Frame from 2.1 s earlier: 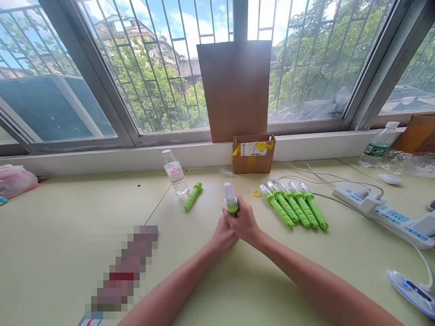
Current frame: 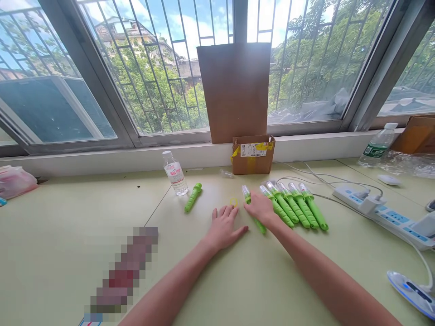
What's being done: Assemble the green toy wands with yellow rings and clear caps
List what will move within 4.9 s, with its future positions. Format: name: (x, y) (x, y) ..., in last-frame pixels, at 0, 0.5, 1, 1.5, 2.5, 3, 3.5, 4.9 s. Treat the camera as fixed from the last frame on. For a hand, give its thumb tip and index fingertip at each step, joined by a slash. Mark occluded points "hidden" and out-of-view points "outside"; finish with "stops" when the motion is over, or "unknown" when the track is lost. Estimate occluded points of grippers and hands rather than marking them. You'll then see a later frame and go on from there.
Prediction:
green toy wand with clear cap: (254, 210) (265, 214) (266, 208) stops
small yellow ring: (235, 202) (227, 202) (230, 208) (239, 214) (237, 211) (242, 209) (243, 209) (240, 208)
green toy wand handle without cap: (193, 197) (193, 197) (193, 197) (193, 197) (193, 197) (193, 197) (195, 194) (225, 210)
left hand: (247, 227)/(241, 211) (235, 211)/(237, 208) (232, 209)/(235, 206) (236, 212)/(238, 212) (232, 212)/(233, 213) (236, 214)/(233, 209) (210, 200)/(203, 192) (218, 215)/(221, 213)
right hand: (247, 203)/(251, 199) (256, 194)/(257, 192) (241, 201)/(242, 202) (239, 216)/(236, 213) (242, 214)/(241, 215) (243, 213)/(243, 215) (244, 213)/(245, 217) (242, 211)/(238, 210)

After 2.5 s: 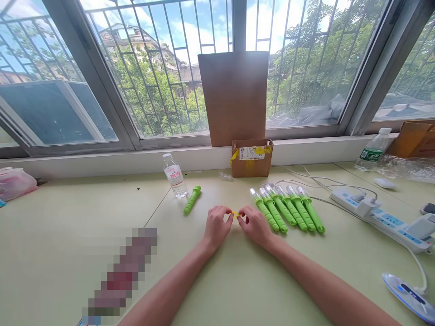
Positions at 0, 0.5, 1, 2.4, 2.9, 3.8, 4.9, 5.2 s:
green toy wand handle without cap: (192, 199) (192, 199) (195, 196) (223, 213) stops
left hand: (231, 215)/(232, 215) (234, 216)/(232, 212) (209, 203)/(202, 194) (217, 217)/(220, 216) stops
right hand: (240, 217)/(240, 217) (241, 216)/(241, 218) (243, 216)/(244, 220) (241, 214)/(236, 213) (241, 215)/(238, 214) (239, 219)/(236, 214) (239, 220)/(236, 213) (237, 219)/(235, 210)

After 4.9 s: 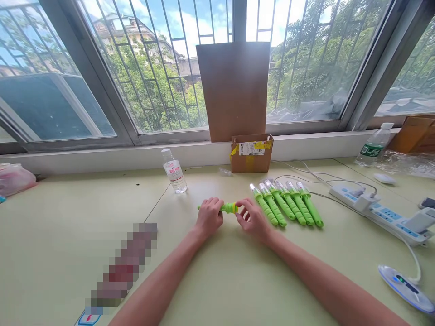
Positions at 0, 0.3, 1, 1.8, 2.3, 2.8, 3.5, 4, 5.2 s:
green toy wand handle without cap: (220, 207) (221, 207) (221, 206) (220, 208) (222, 210) (224, 212) (226, 217) (225, 220) (228, 213)
left hand: (217, 212)/(222, 212) (217, 211)/(222, 211) (225, 213)/(226, 210) (232, 208)/(223, 211) (230, 207)/(218, 217) unknown
right hand: (238, 215)/(236, 208) (236, 214)/(234, 205) (238, 214)/(236, 205) (236, 213)/(235, 206) (235, 216)/(235, 214) (235, 216)/(236, 219) (236, 215)/(238, 217) (237, 213)/(240, 218) (236, 216)/(239, 213)

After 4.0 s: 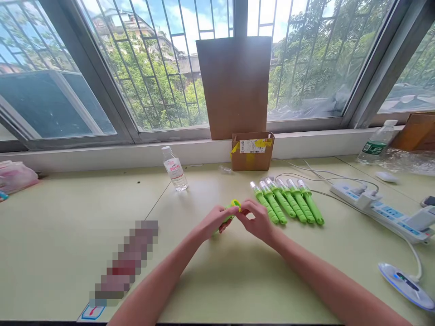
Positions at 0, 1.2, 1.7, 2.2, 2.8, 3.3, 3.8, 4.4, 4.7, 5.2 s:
green toy wand handle without cap: (226, 217) (228, 211) (231, 212) (229, 212) (225, 222) (225, 224) (226, 222) (225, 224) stops
left hand: (237, 209)/(228, 225) (236, 209)/(235, 199) (236, 217)/(243, 202) stops
right hand: (237, 211)/(240, 216) (236, 214)/(240, 211) (236, 213)/(242, 209) (235, 212)/(241, 207) (235, 211)/(242, 206) (236, 209)/(243, 207) (237, 208)/(243, 203) (237, 209)/(245, 207) stops

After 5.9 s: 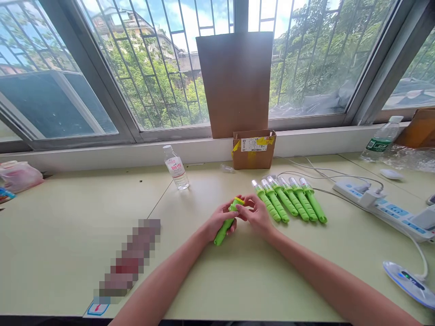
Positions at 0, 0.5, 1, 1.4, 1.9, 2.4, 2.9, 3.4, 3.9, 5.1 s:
small yellow ring: (239, 200) (242, 201) (239, 199) (241, 197) (244, 196) stops
green toy wand handle without cap: (226, 224) (230, 223) (224, 219) (227, 213) (230, 208) (228, 213) (231, 206) (231, 207) (229, 211) (229, 211)
left hand: (240, 212)/(242, 197) (243, 210)/(239, 209) (235, 204)/(233, 206) (236, 204)/(233, 207) (238, 210)/(233, 209) (235, 208)/(235, 210) (239, 209)/(235, 205) (237, 208)/(233, 211) (235, 205)/(234, 214) (235, 205)/(231, 212)

